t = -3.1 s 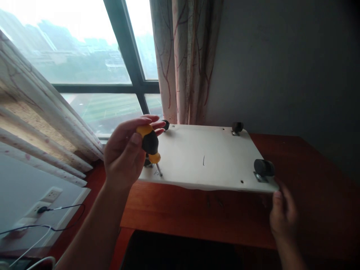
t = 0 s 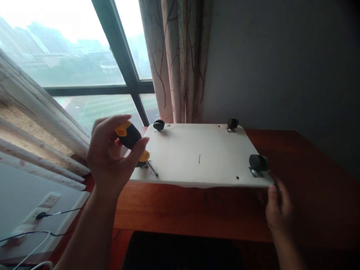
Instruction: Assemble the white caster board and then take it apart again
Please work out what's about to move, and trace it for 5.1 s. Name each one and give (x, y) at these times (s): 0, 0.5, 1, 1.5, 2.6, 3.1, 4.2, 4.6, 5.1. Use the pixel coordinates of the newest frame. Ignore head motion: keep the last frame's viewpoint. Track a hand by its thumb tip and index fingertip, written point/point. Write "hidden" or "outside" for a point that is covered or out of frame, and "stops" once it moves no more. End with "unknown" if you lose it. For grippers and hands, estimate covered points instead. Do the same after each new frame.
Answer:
yellow and black screwdriver: (136, 146) (134, 146) (137, 145) (140, 144) (144, 143) (136, 146) (137, 142) (137, 143) (139, 141)
dark metal screw: (217, 198) (217, 198) (217, 198) (217, 198) (188, 207) (184, 203) hidden hidden (180, 193)
right hand: (272, 186)/(270, 176) (271, 186)/(271, 176) (272, 186)/(271, 175) (234, 200)/(234, 193) (192, 210)/(189, 197) (195, 211)/(190, 201) (169, 217)/(163, 197) (169, 206)/(166, 189) (170, 217)/(167, 200)

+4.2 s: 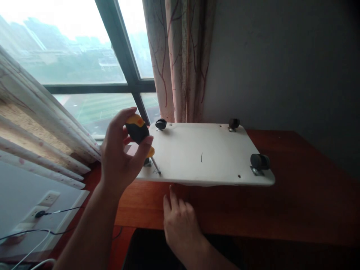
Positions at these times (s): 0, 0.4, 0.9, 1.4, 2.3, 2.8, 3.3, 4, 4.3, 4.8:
yellow and black screwdriver: (143, 140) (144, 141) (146, 139) (145, 139) (145, 138) (146, 139) (143, 139) (123, 138) (114, 142) (116, 145)
dark metal screw: (160, 174) (159, 173) (160, 173) (160, 173) (161, 172) (161, 173) (161, 173) (161, 172) (175, 178) (189, 184)
dark metal screw: hidden hidden (182, 191) hidden hidden (192, 194) stops
left hand: (154, 142)/(135, 110) (156, 149)/(136, 109) (156, 144)/(137, 108) (155, 143)/(135, 109) (154, 142)/(136, 109) (156, 141)/(141, 108) (155, 139)/(134, 108) (146, 140)/(106, 102) (128, 144)/(93, 107) (132, 146)/(100, 113)
right hand: (172, 215)/(166, 195) (172, 203)/(168, 187) (172, 214)/(170, 198) (179, 210)/(175, 198) (193, 203)/(182, 199) (207, 208)/(195, 198) (206, 207)/(195, 197) (160, 182)/(164, 173) (158, 172)/(159, 175) (194, 185)/(188, 186)

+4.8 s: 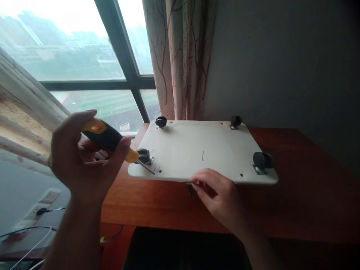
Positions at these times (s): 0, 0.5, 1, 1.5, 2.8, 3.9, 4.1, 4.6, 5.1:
yellow and black screwdriver: (115, 143) (125, 144) (126, 143) (133, 127) (166, 97) (166, 96) (168, 97) (165, 96) (168, 95)
left hand: (131, 144)/(95, 109) (137, 145)/(108, 113) (134, 154)/(111, 113) (144, 133)/(119, 92) (168, 95)/(166, 78) (169, 90)/(171, 79) (170, 93)/(173, 81) (167, 94)/(166, 80) (170, 94)/(168, 78)
right hand: (196, 184)/(190, 185) (209, 203)/(206, 205) (199, 202)/(196, 202) (203, 200)/(199, 197) (224, 194)/(228, 176) stops

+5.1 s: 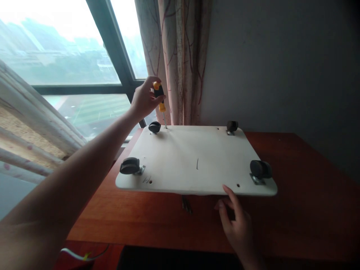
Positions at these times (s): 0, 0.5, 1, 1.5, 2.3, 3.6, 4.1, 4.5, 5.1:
left hand: (163, 99)/(161, 84) (162, 98)/(161, 82) (165, 100)/(164, 81) (163, 97)/(164, 82) (163, 99)/(163, 79) (162, 98)/(161, 76) (161, 98)/(158, 76) (162, 99)/(164, 78) (163, 97)/(160, 81)

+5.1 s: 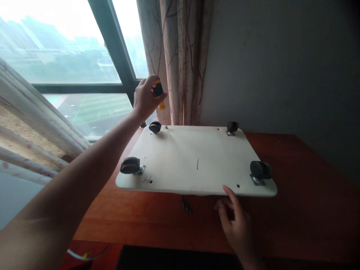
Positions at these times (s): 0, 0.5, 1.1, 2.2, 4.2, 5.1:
yellow and black screwdriver: (160, 98) (161, 99) hidden (162, 97) (161, 96) (151, 99)
right hand: (221, 205)/(222, 187) (221, 205)/(222, 188) (220, 204)/(222, 187) (221, 205)/(222, 187) (220, 205)/(222, 188) (222, 195)/(216, 181)

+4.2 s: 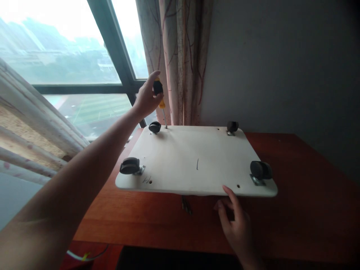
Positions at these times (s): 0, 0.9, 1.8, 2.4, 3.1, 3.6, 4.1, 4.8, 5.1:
yellow and black screwdriver: (160, 96) (150, 99) (121, 152) (130, 174) (136, 192) (154, 205) (211, 231) (245, 234) (242, 235)
dark metal screw: (166, 127) (166, 129) (165, 126) (196, 208) hidden hidden hidden hidden hidden
left hand: (162, 97)/(160, 74) (156, 98)/(148, 77) (129, 153)/(109, 134) (129, 189)/(112, 165) (136, 203)/(121, 193) (150, 219)/(139, 217) (195, 265)/(200, 256) (185, 215)/(191, 205) (184, 217)/(190, 211)
right hand: (220, 205)/(222, 188) (222, 196)/(216, 181) (162, 115)/(166, 112) (204, 213)/(201, 215) (196, 217)/(192, 216) (193, 222)/(190, 213) (215, 234)/(210, 216) (244, 236)/(236, 224) (241, 236)/(233, 225)

